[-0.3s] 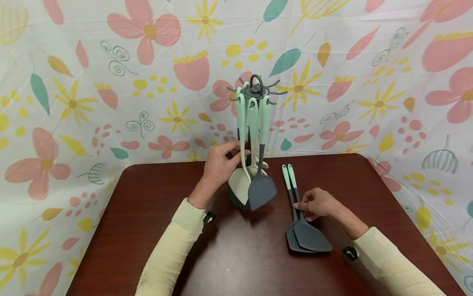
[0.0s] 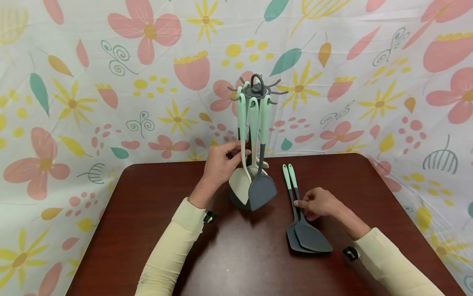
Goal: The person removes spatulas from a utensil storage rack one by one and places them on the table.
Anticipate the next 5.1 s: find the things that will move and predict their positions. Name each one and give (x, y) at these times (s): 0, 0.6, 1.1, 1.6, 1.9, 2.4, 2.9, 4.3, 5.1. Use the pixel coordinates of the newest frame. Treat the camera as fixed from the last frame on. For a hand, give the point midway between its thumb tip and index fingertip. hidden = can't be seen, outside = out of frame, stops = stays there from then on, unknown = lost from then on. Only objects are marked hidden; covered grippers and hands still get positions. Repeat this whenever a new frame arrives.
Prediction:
right hand: (307, 207) (305, 184) (300, 173) (299, 165) (297, 163) (291, 162) (284, 159) (270, 159) (267, 163)

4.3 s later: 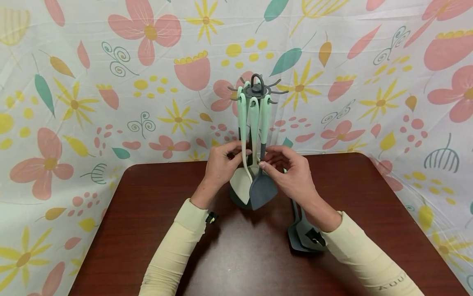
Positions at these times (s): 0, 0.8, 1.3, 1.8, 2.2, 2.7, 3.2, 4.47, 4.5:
right hand: (270, 158) (268, 163) (268, 163) (268, 164) (268, 165) (269, 166) (271, 166) (273, 170) (273, 169)

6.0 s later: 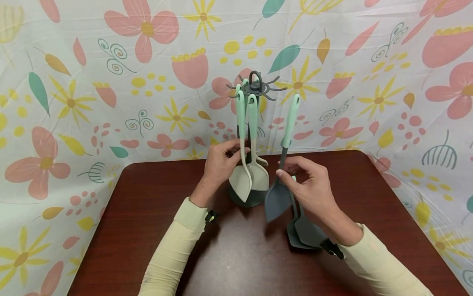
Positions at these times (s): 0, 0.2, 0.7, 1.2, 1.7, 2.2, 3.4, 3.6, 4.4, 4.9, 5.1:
gray spatula with mint handle: (282, 164) (287, 165) (294, 166) (299, 167) (303, 170) (306, 176) (306, 193) (306, 194) (305, 201) stops
right hand: (286, 170) (292, 170) (300, 170) (305, 171) (309, 173) (313, 178) (314, 189) (312, 191) (312, 199) stops

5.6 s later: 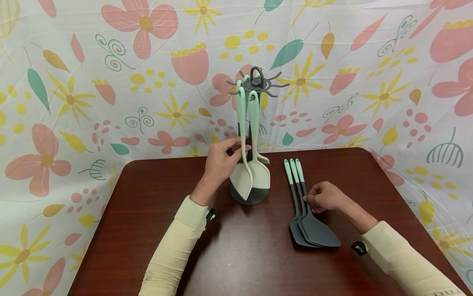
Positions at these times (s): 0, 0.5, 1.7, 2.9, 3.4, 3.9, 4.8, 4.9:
right hand: (314, 201) (316, 200) (309, 169) (287, 153) (277, 146) (268, 145) (262, 148) (262, 148)

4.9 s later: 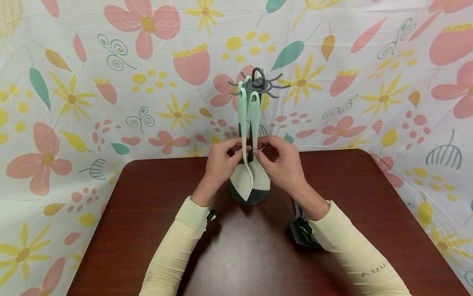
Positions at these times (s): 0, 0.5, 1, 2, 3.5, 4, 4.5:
cream spatula with mint handle: (255, 147) (256, 147) (255, 147) (256, 148) (275, 158) (286, 160) (295, 160)
right hand: (262, 148) (263, 148) (262, 148) (263, 149) (281, 161) (292, 163) (302, 161)

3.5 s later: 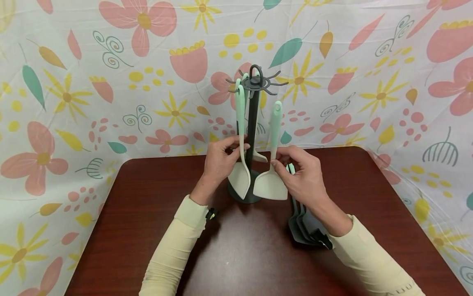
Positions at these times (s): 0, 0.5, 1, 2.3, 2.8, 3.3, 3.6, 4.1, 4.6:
cream spatula with mint handle: (273, 156) (284, 157) (294, 157) (312, 174) (313, 182) (315, 189) (314, 194) (311, 197) (310, 199)
right hand: (280, 159) (291, 160) (300, 159) (318, 166) (319, 171) (320, 178) (320, 182) (315, 187) (314, 190)

